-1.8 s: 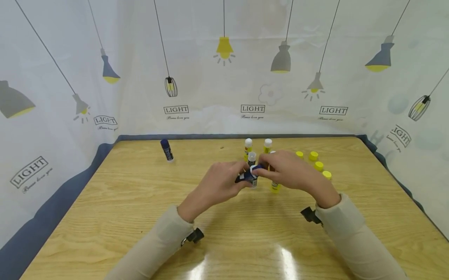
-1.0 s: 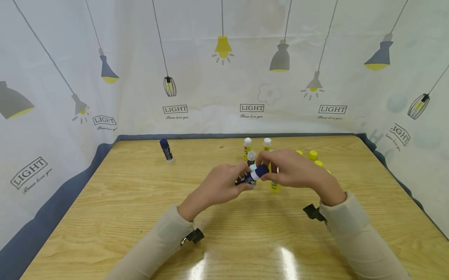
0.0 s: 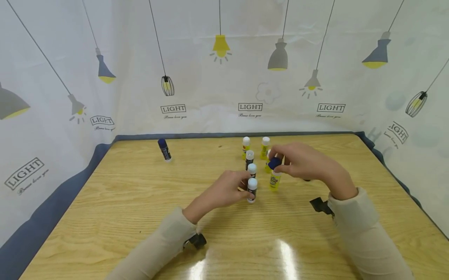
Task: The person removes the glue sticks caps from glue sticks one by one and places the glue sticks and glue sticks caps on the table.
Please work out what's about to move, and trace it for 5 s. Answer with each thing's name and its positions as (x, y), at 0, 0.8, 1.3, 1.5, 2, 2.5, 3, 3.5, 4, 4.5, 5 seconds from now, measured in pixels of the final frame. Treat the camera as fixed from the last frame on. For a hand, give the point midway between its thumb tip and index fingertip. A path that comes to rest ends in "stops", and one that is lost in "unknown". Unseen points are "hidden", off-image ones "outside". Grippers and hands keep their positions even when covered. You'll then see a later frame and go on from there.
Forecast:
dark blue glue stick cap: (275, 163) (291, 162) (308, 179) (314, 186) stops
dark blue glue stick: (166, 154) (166, 154) (166, 154) (166, 154) (166, 154) (166, 154) (166, 154) (168, 153) (181, 158) (206, 157) (227, 167)
dark blue glue stick cap: (162, 143) (162, 143) (162, 143) (162, 143) (162, 143) (162, 143) (162, 143) (165, 144) (182, 145) (210, 143) (237, 153)
left hand: (253, 190) (252, 194) (224, 177) (220, 170) (194, 144) (166, 129) (159, 137) (173, 146) (189, 149) (216, 148) (238, 162)
right hand: (270, 166) (286, 164) (310, 178) (311, 181) (307, 185) (308, 187) (307, 178) (291, 160) (282, 156) (269, 156) (254, 157)

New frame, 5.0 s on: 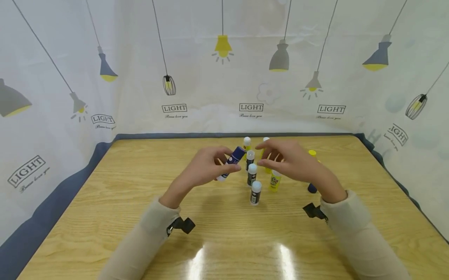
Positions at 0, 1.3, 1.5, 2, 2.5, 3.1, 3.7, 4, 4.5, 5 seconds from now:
dark blue glue stick: (229, 166) (243, 171) (242, 171) (245, 171) (248, 170) (249, 170) (247, 161) (260, 163) (284, 187) (281, 190)
dark blue glue stick cap: (239, 153) (254, 164) (253, 163) (256, 164) (259, 163) (262, 160) (283, 151) (291, 150) (303, 149) (313, 155)
left hand: (239, 162) (249, 172) (249, 171) (252, 176) (255, 173) (256, 171) (253, 162) (265, 165) (287, 186) (283, 188)
right hand: (255, 157) (250, 167) (249, 168) (250, 168) (254, 164) (258, 162) (275, 155) (282, 154) (293, 153) (303, 157)

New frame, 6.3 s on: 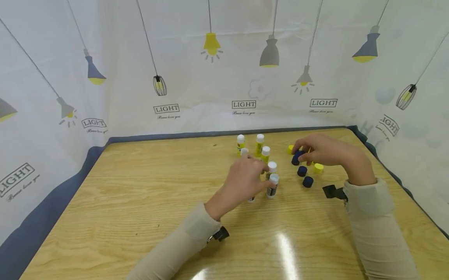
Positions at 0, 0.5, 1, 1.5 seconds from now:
dark blue glue stick cap: (299, 155) (314, 162) (328, 178) (329, 181)
left hand: (270, 179) (246, 154) (214, 136) (188, 133)
right hand: (292, 157) (307, 161) (321, 174) (321, 178)

